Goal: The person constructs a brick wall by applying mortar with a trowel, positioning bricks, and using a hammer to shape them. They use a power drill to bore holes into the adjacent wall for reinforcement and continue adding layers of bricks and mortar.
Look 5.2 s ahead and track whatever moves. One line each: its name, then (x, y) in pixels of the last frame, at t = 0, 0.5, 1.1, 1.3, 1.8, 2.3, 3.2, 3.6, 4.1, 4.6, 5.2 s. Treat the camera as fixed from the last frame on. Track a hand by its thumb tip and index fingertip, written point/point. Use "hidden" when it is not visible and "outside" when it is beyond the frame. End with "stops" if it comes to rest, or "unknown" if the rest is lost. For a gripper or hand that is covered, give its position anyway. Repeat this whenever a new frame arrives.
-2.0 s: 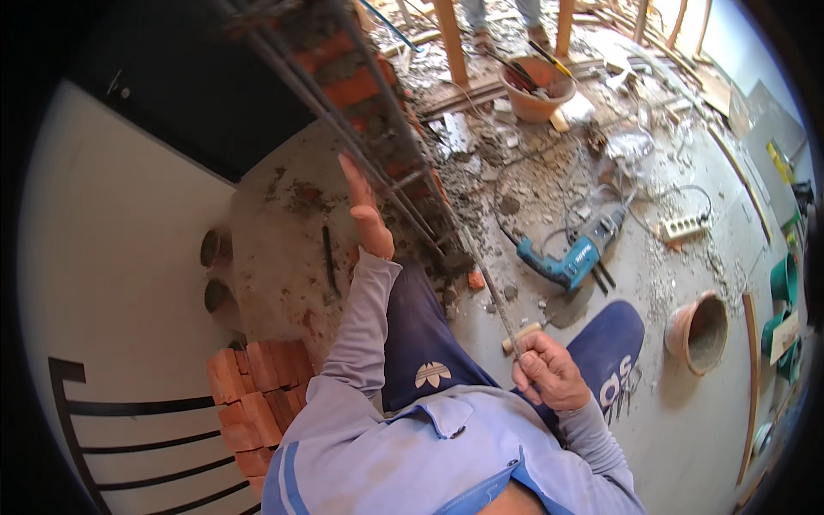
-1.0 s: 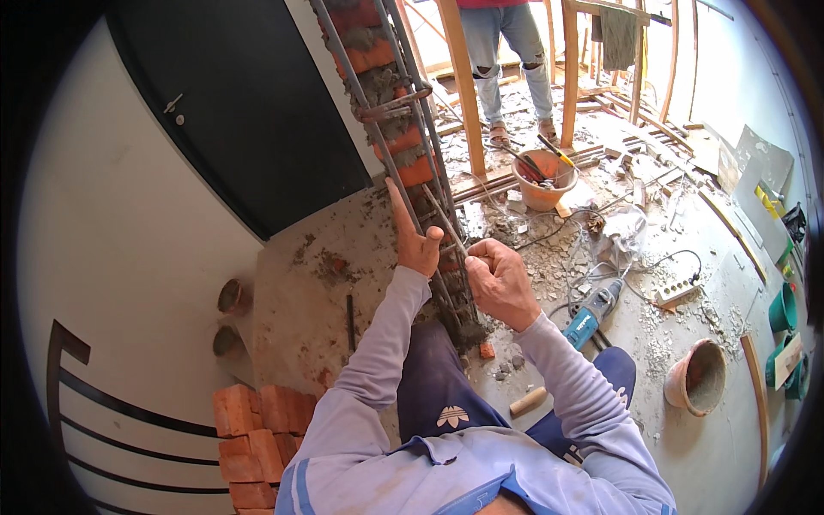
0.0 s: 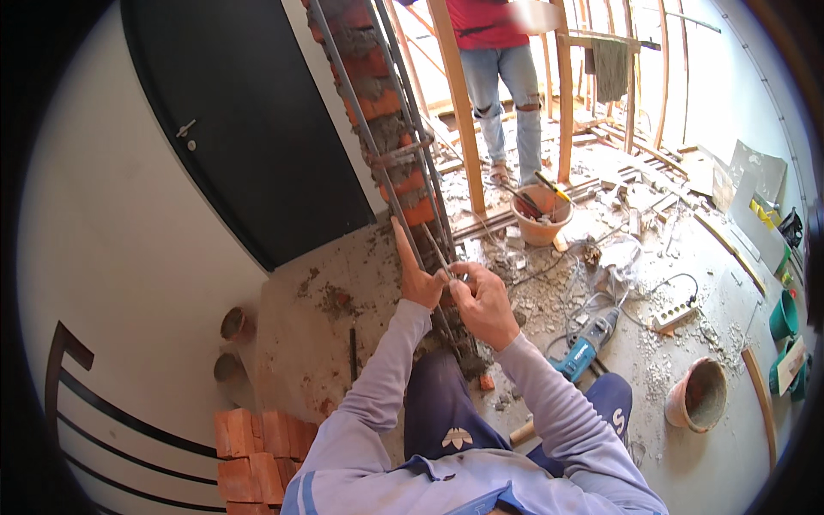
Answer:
short steel rebar rod: (436, 250) (440, 256) (434, 253) (444, 254) (461, 245) (475, 238) (440, 250) (440, 245) (446, 254) (443, 262) (441, 260)
chisel hammer with dark handle: (353, 353) (353, 353) (353, 353) (353, 353) (353, 353) (353, 353) (374, 397) (456, 408) (494, 391) stops
right hand: (457, 281)/(454, 273) (455, 283)/(453, 278) (448, 279)/(445, 273) (456, 275)/(452, 271) (468, 265)/(461, 259) (508, 259)/(501, 245) (467, 273)/(454, 275) (468, 269)/(454, 270) (465, 270)/(471, 255) (462, 302)/(468, 287) (461, 300)/(456, 290)

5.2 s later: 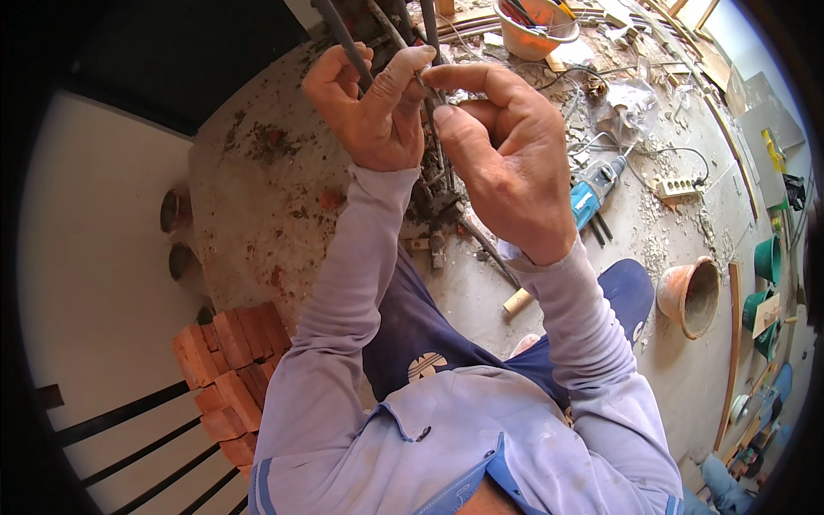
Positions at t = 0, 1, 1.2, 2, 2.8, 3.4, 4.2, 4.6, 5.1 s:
short steel rebar rod: (400, 42) (400, 38) (395, 35) (387, 16) (402, 85) (411, 72) (426, 63) (426, 68) (432, 71)
chisel hammer with dark handle: (484, 245) hidden hidden hidden (493, 261) (612, 269) (593, 364) (586, 370) (553, 276)
left hand: (433, 74)/(427, 54) (427, 68)/(420, 49) (427, 67)/(416, 45) (389, 41)/(392, 17) (380, 58)/(402, 40) (387, 59)/(411, 40) (413, 50)/(417, 33) (405, 45)/(414, 31) (407, 42)/(416, 35)
right hand: (450, 120)/(436, 99) (448, 122)/(434, 104) (442, 115)/(426, 89) (460, 82)/(437, 63) (511, 252)/(500, 263) (592, 241)/(663, 193) (630, 385)/(640, 373) (579, 394)/(587, 386) (498, 214)/(499, 199)

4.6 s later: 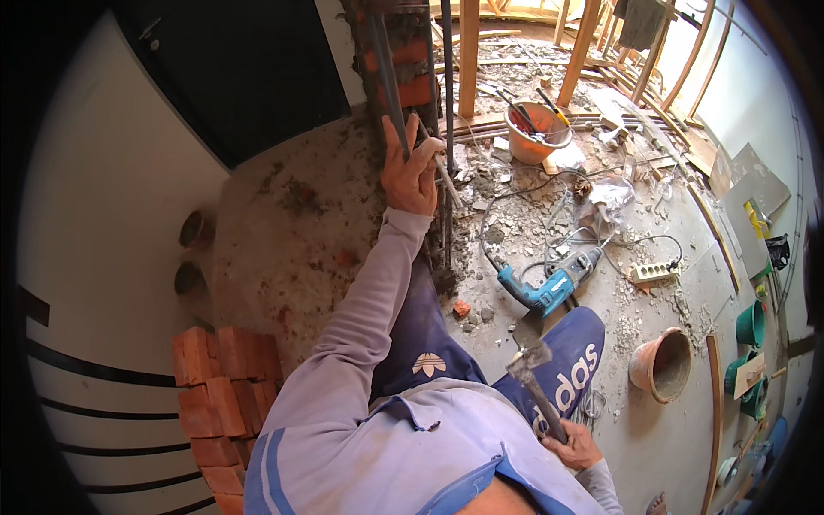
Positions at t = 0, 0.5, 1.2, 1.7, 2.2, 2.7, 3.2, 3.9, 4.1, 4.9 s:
short steel rebar rod: (440, 167) (444, 170) (437, 163) (438, 163) (434, 159) (431, 153) (432, 154) (430, 153) stops
chisel hammer with dark handle: (545, 406) (491, 265) (477, 234) (478, 245) (474, 238) (462, 216) (473, 252) (461, 207) (467, 219) (484, 225)
left hand: (430, 150)/(436, 141) (432, 148)/(437, 143) (418, 150)/(432, 139) (419, 147)/(431, 130) stops
right hand: (543, 438)/(550, 432) (475, 270)/(478, 262) (476, 251)/(475, 240) (469, 246)/(470, 239) (462, 245)/(462, 231) (459, 234)/(459, 225) (460, 238)/(462, 230) (457, 217)/(460, 216) (462, 230)/(466, 227) (467, 232)/(471, 228)

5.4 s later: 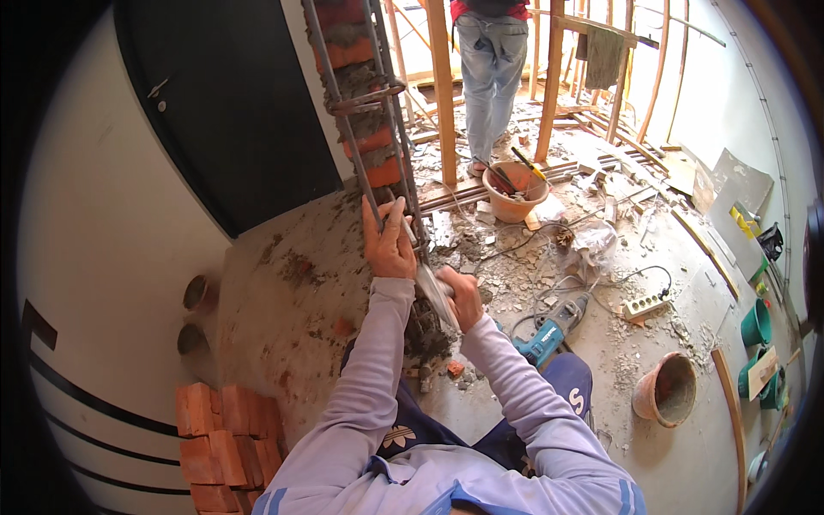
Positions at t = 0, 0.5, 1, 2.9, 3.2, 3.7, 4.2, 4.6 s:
short steel rebar rod: (404, 224) (404, 224) (406, 215) (396, 201) (400, 205) (402, 206) (401, 197) (413, 206)
chisel hammer with dark handle: (439, 295) (444, 298) (447, 283) (429, 245) (448, 269) (448, 267) (434, 244) (453, 266)
left hand: (400, 218)/(402, 198) (404, 218)/(401, 198) (401, 219)/(401, 199) (396, 210)/(382, 212) (401, 212)/(393, 207) stops
right hand: (435, 287)/(439, 283) (438, 286)/(441, 283) (439, 282)/(445, 282) (432, 261)/(439, 270) (443, 284)/(445, 290) (433, 274)/(436, 276) (432, 262)/(431, 267) (441, 273)/(433, 270)

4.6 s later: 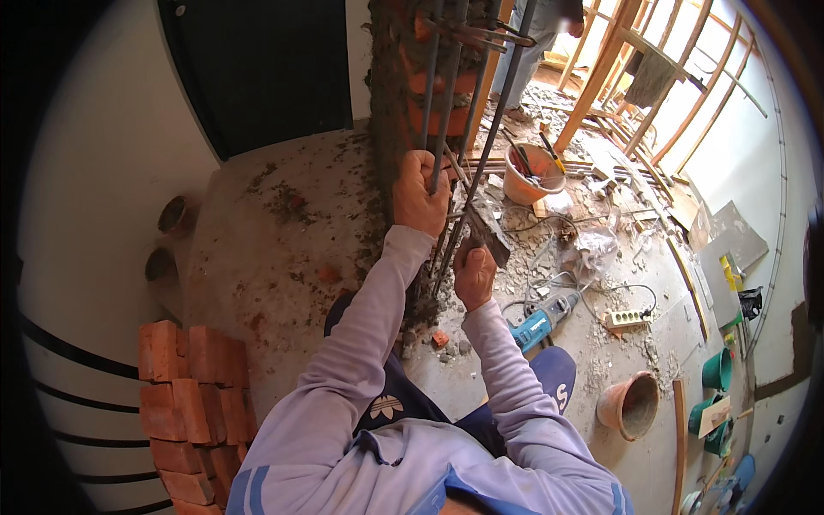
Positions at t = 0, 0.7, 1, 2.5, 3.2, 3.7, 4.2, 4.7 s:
chisel hammer with dark handle: (480, 238) (499, 264) (511, 392) (498, 277) (498, 263) (496, 258) (500, 257) (495, 245)
left hand: (442, 173)/(435, 167) (441, 175)/(435, 163) (444, 176)/(441, 160) (443, 170)/(445, 151) (441, 171)/(445, 153) (437, 171)/(442, 151) (445, 178)/(449, 152) (444, 176)/(451, 152)
right hand: (470, 244)/(455, 236) (496, 263)/(484, 266) (507, 343)/(495, 331) (486, 262)/(489, 234) (485, 251)/(487, 222) (482, 239)/(485, 209) (492, 252)/(493, 222) (485, 245)/(485, 215)

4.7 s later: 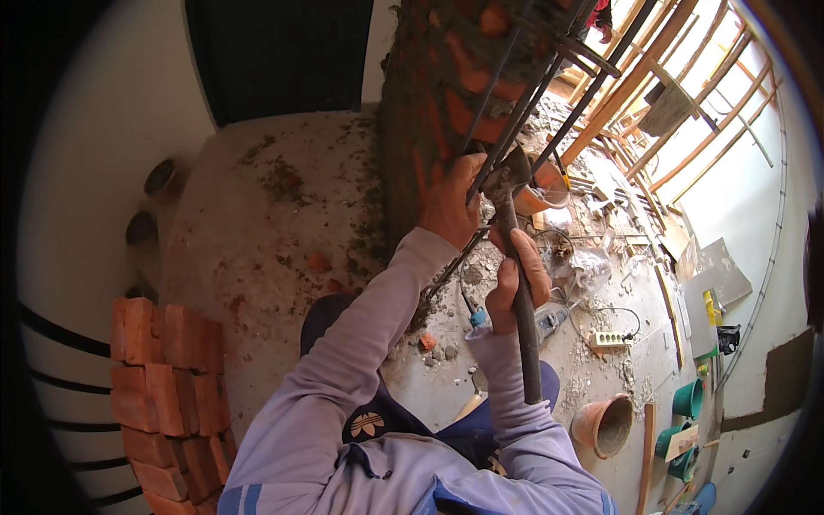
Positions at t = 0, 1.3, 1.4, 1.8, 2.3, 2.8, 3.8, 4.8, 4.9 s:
short steel rebar rod: hidden hidden (485, 168) (484, 173) (490, 187) (495, 201) hidden hidden hidden
chisel hammer with dark handle: (519, 268) (520, 279) (521, 285) (530, 297) (518, 300) (498, 413) (629, 409) (518, 396) (509, 394)
hammer with light wooden handle: hidden hidden hidden (385, 335) (385, 335) (385, 335) (385, 335) (387, 348) (400, 368)
left hand: (473, 185)/(485, 161) (466, 183)/(475, 158) (464, 181)/(474, 157) (461, 181)/(473, 159) (449, 177)/(457, 152) (468, 184)/(435, 119) (394, 287)/(390, 275) (376, 354)/(377, 348) (388, 374)/(393, 365)
right hand: (509, 265)/(514, 234) (502, 258)/(509, 229) (504, 264)/(516, 236) (506, 287)/(518, 257) (491, 273)/(505, 243) (451, 397)/(455, 390) (610, 413)/(618, 400) (500, 429)/(500, 431) (508, 451)/(512, 452)

